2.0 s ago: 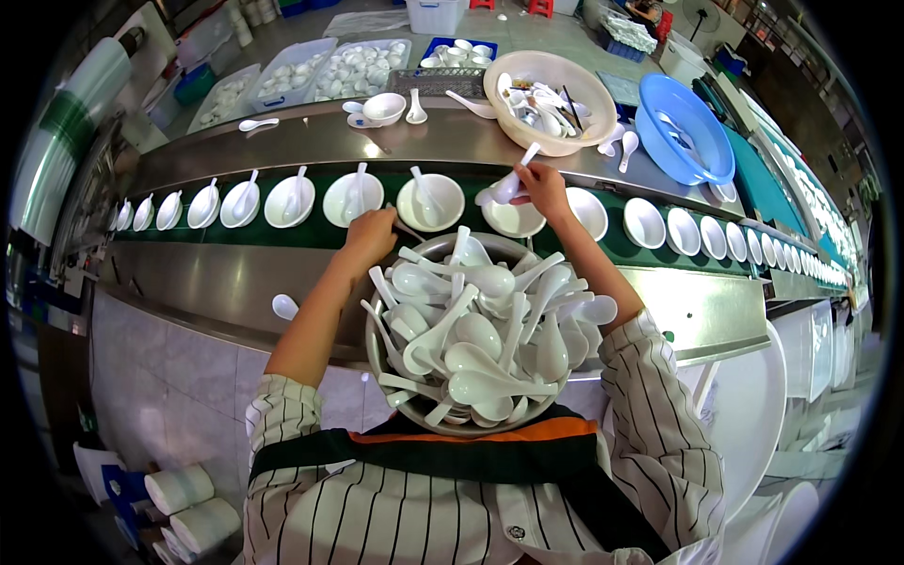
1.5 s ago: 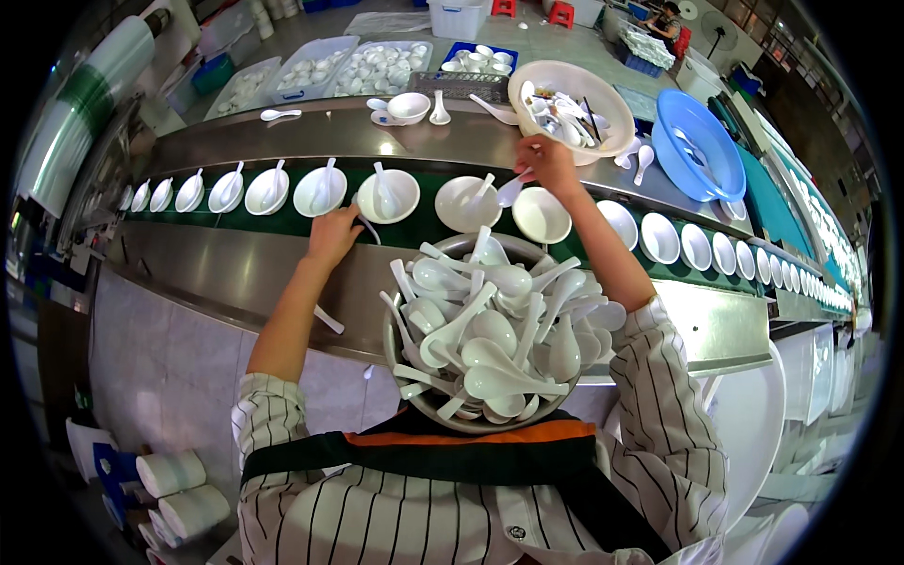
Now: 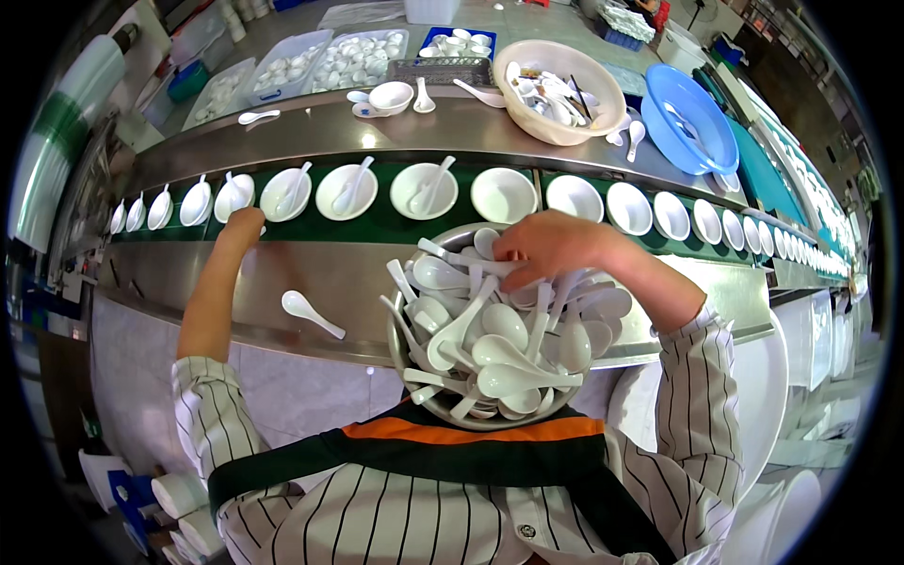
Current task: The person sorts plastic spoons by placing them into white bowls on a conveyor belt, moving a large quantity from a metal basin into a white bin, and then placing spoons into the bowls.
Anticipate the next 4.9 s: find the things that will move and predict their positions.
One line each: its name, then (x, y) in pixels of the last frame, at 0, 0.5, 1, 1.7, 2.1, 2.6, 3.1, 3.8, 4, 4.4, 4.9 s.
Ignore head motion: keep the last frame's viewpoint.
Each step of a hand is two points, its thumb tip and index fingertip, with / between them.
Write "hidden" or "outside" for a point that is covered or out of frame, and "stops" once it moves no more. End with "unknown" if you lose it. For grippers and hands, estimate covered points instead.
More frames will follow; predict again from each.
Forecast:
white plastic spoon: (260, 230) (436, 182) (390, 181) (390, 181) (390, 181) (390, 181) (390, 181) hidden hidden hidden hidden
white plastic spoon: (483, 264) (514, 178) (461, 174) (461, 174) (461, 174) (461, 174) (461, 174) (461, 174) hidden hidden hidden
white plastic spoon: hidden hidden (496, 243) (255, 191) (255, 191) (255, 191) (255, 191) (255, 191) (255, 191) hidden hidden
white plastic spoon: hidden hidden (554, 216) (301, 186) stops
white plastic spoon: hidden hidden hidden hidden (564, 236) (571, 192) stops
white plastic spoon: hidden hidden hidden hidden hidden (576, 253) (581, 164) (544, 202) stops
white plastic spoon: hidden hidden hidden hidden hidden hidden hidden (529, 183) (515, 180) (515, 180) (388, 187)
white plastic spoon: hidden hidden hidden hidden hidden hidden (544, 280) (605, 186) (625, 206) (594, 200) (594, 200)
white plastic spoon: hidden hidden hidden hidden hidden hidden hidden hidden hidden (546, 272) (578, 193)
left hand: (250, 230)/(253, 230) (434, 167)/(428, 164) (472, 226)/(473, 215) (502, 213)/(484, 219) (521, 262)/(517, 256) (533, 266)/(531, 253) (536, 139)/(533, 139) (532, 169)/(515, 167) (503, 162)/(495, 164) (443, 189)/(445, 199) (389, 206)/(383, 208)
right hand: (512, 289)/(514, 267) (518, 190)/(519, 181) (582, 194)/(578, 188) (596, 216)/(593, 214) (592, 220)/(582, 198) (579, 228)/(570, 208) (571, 281)/(575, 266) (628, 182)/(634, 180) (631, 183)/(638, 179) (577, 261)/(570, 248) (588, 176)/(593, 160)

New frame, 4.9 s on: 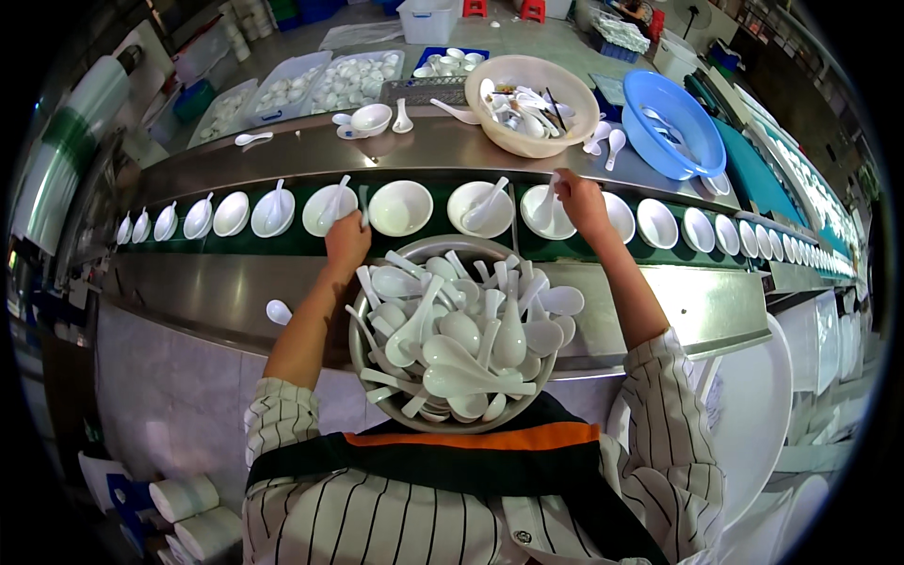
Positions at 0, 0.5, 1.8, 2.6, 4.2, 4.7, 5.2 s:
metal basin of spoons: (453, 335) (453, 335) (453, 335) (453, 335) (550, 325) (548, 315) (548, 315)
white plastic spoon: (363, 206) (339, 185) (339, 185) hidden hidden hidden hidden
white plastic spoon: (547, 203) (488, 204) (488, 204) (488, 204) hidden hidden hidden
white plastic spoon: hidden (530, 296) (400, 204) (400, 204) hidden hidden hidden
white plastic spoon: hidden hidden (510, 172) (480, 191) (480, 191) (480, 191) hidden
white plastic spoon: hidden hidden hidden (546, 179) (392, 197) stops
white plastic spoon: hidden hidden hidden hidden hidden (413, 194) (352, 210)
white plastic spoon: hidden hidden hidden hidden (593, 171) (495, 204) (495, 204)
left hand: (365, 225)/(359, 226) (379, 212)/(361, 210) (478, 403)/(483, 363) (482, 225)/(478, 218) (551, 297)/(551, 278) (411, 173)/(405, 169) (422, 209)/(411, 207)
right hand: (557, 185)/(561, 169) (553, 315)/(532, 276) (499, 184)/(507, 181) (534, 164)/(537, 171) (591, 186)/(587, 175) (567, 197)/(557, 185) (569, 296)/(571, 271)

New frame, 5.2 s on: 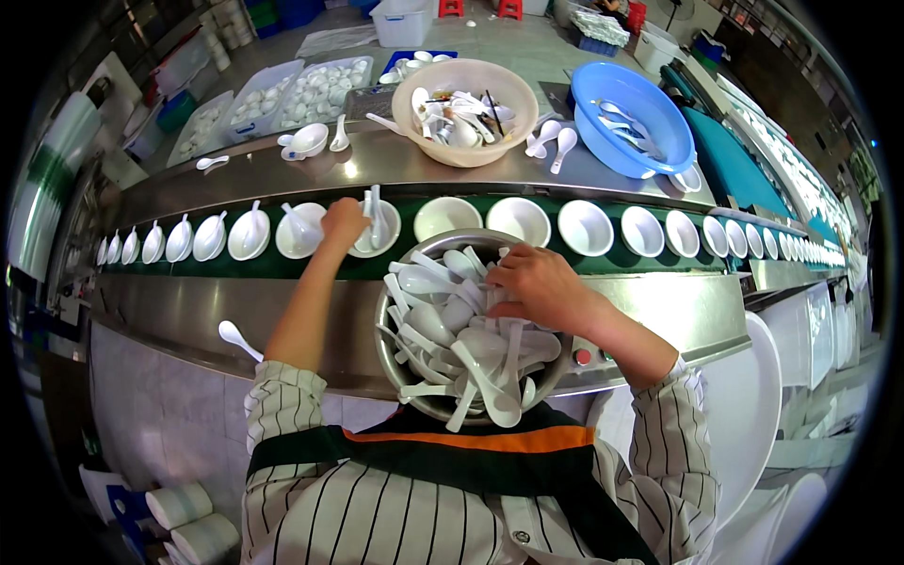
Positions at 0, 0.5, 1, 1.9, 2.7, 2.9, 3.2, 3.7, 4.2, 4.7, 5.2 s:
metal basin of spoons: (473, 329) (473, 329) (473, 329) (473, 329) (477, 329) (497, 356) (517, 350) (568, 343) (577, 332) stops
white plastic spoon: (379, 218) (388, 205) (341, 217) (341, 217) hidden hidden hidden hidden hidden hidden hidden
white plastic spoon: hidden (547, 205) (280, 230) (280, 230) (280, 230) (280, 230) hidden hidden hidden hidden hidden
white plastic spoon: hidden hidden (431, 250) (231, 233) (231, 233) (231, 233) hidden hidden hidden hidden hidden
white plastic spoon: hidden hidden hidden (518, 212) (398, 227) (398, 227) (398, 227) (398, 227) hidden hidden hidden
white plastic spoon: hidden hidden hidden hidden (502, 265) (528, 213) (521, 214) (466, 220) (466, 220) (466, 220) hidden
white plastic spoon: hidden hidden hidden hidden hidden hidden hidden (571, 194) (568, 217) stops
white plastic spoon: hidden hidden hidden hidden hidden hidden hidden hidden hidden (549, 344) (515, 206)
white plastic spoon: hidden hidden hidden hidden hidden hidden hidden hidden hidden (632, 249) (593, 197)
left hand: (367, 221)/(357, 219) (397, 204)/(385, 201) (417, 239)/(415, 231) (410, 290)/(404, 281) (462, 245)/(458, 259) (479, 274)/(471, 283) (485, 275)/(477, 287) (534, 271)/(522, 281) (471, 232)/(462, 229) (548, 352)/(542, 331) (502, 186)/(497, 183)
right hand: (496, 308)/(498, 281) (549, 179)/(555, 165) (504, 287)/(512, 248) (529, 195)/(536, 172) (505, 278)/(512, 261) (542, 203)/(549, 192) (523, 195)/(526, 184) (574, 169)/(579, 166) (589, 228)/(581, 212) (598, 264)/(597, 237) (577, 208)/(579, 191)

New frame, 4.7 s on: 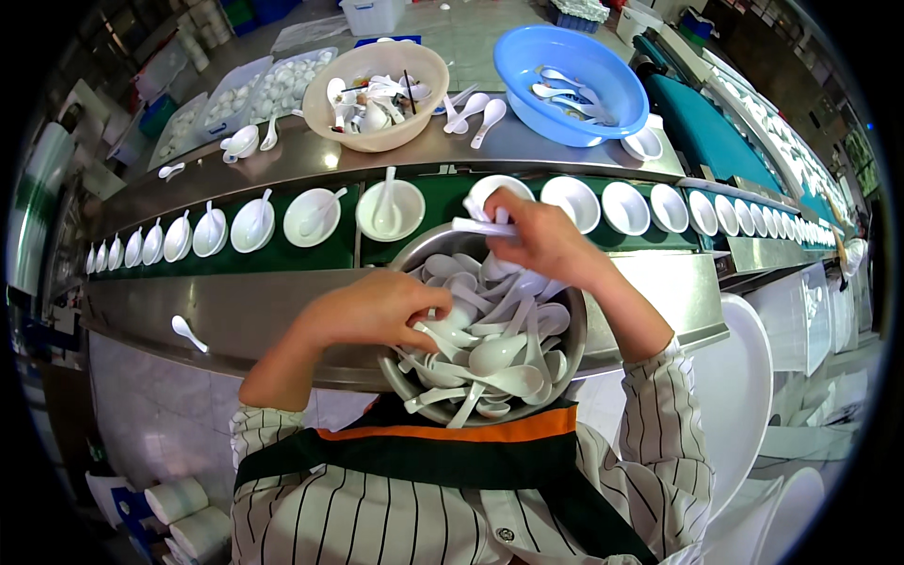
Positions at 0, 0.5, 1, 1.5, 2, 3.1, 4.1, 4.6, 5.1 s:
white plastic spoon: (438, 336) (400, 187) (335, 205) (335, 205) hidden hidden hidden hidden hidden
white plastic spoon: (483, 226) (500, 169) (532, 155) (501, 192) (501, 192) hidden hidden hidden hidden
white plastic spoon: hidden hidden hidden (552, 271) (507, 189) hidden hidden hidden hidden
white plastic spoon: hidden hidden hidden hidden (465, 269) (440, 182) (341, 206) (341, 206) hidden
white plastic spoon: hidden hidden hidden hidden hidden hidden hidden (477, 278) (423, 182)
white plastic spoon: hidden hidden hidden hidden hidden hidden hidden (534, 196) (499, 193)
white plastic spoon: hidden hidden hidden hidden hidden hidden hidden (548, 204) (542, 177)
left hand: (432, 346)/(428, 322) (386, 168)/(382, 166) (411, 207)/(401, 182) (446, 268)/(458, 247) (454, 286)/(461, 276) (429, 190)/(425, 192) (422, 197)/(422, 190) (450, 284)/(460, 264) (426, 206)/(409, 197)
right hand: (498, 246)/(494, 215) (503, 184)/(505, 165) (523, 166)/(529, 163) (554, 277)/(543, 260) (513, 204)/(522, 188) (564, 155)/(566, 152) (506, 292)/(481, 278) (543, 182)/(542, 190) (535, 156)/(541, 161)

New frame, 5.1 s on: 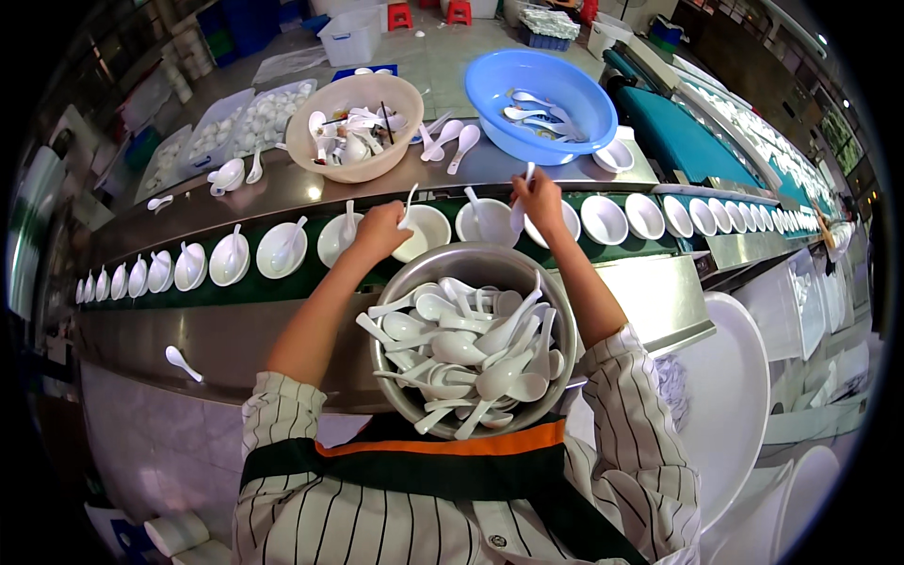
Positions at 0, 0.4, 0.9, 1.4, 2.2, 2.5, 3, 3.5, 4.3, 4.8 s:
metal basin of spoons: (473, 342) (473, 342) (473, 342) (473, 342) (533, 340) (550, 336) (579, 329) (596, 324) stops
white plastic spoon: (408, 208) (372, 227) (372, 227) hidden hidden hidden hidden hidden hidden hidden
white plastic spoon: hidden hidden (433, 286) (492, 212) (492, 212) (492, 212) hidden hidden hidden hidden
white plastic spoon: hidden hidden (510, 267) (572, 205) (572, 205) (572, 205) (572, 205) hidden hidden hidden
white plastic spoon: hidden hidden hidden (588, 183) (648, 205) (648, 205) (648, 205) (648, 205) hidden hidden
white plastic spoon: hidden hidden hidden hidden hidden hidden (600, 189) (535, 212) stops
white plastic spoon: hidden hidden hidden hidden hidden hidden hidden hidden (526, 184) (482, 216)
white plastic spoon: hidden hidden hidden hidden hidden hidden hidden hidden (598, 201) (542, 210)
white plastic spoon: hidden hidden hidden hidden hidden hidden hidden hidden (609, 173) (571, 203)
left hand: (411, 232)/(395, 224) (433, 292)/(436, 272) (411, 282)/(410, 276) (453, 224)/(445, 222) (513, 269)/(516, 265) (538, 266)/(540, 266) (554, 259)/(555, 253) (564, 290)/(561, 276) (498, 200)/(493, 205) (563, 280)/(569, 261)
right hand: (515, 178)/(521, 182) (504, 246)/(503, 235) (495, 268)/(487, 252) (564, 196)/(568, 194) (586, 238)/(584, 225) (559, 346)/(547, 319) (606, 170)/(606, 150) (582, 296)/(573, 271) (582, 158)/(581, 157) (560, 199)/(562, 187)

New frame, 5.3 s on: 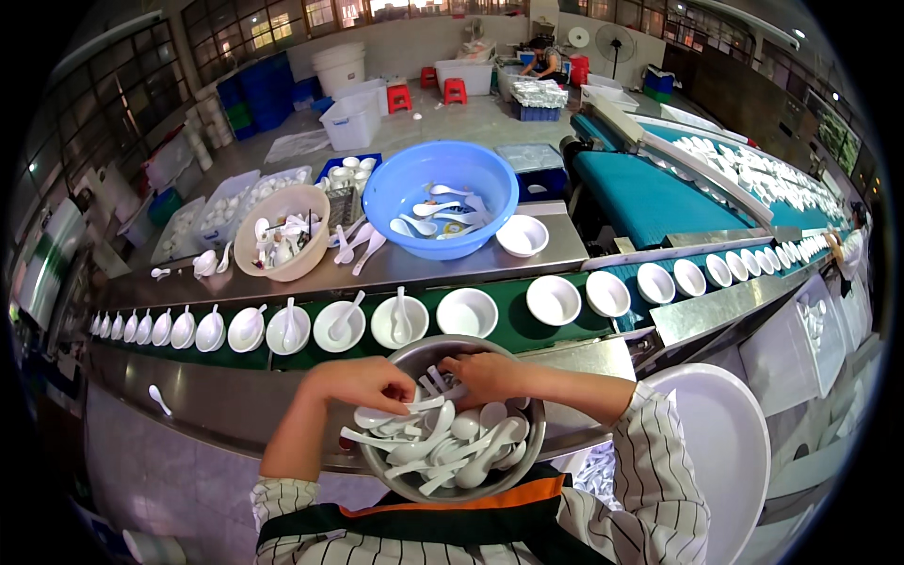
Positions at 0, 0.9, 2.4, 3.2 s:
white plastic spoon: (403, 410) (372, 297) hidden hidden
white plastic spoon: hidden (492, 255) (363, 322) hidden
white plastic spoon: hidden hidden (412, 353) (338, 273)
white plastic spoon: hidden hidden (489, 312) (420, 315)
white plastic spoon: hidden hidden (497, 230) (455, 258)
left hand: (404, 414)/(401, 407) (427, 330)/(424, 318) (423, 379)/(423, 374) (344, 287)/(339, 294)
right hand: (456, 402)/(447, 373) (502, 270)/(500, 259) (504, 254)/(498, 264) (472, 268)/(472, 259)

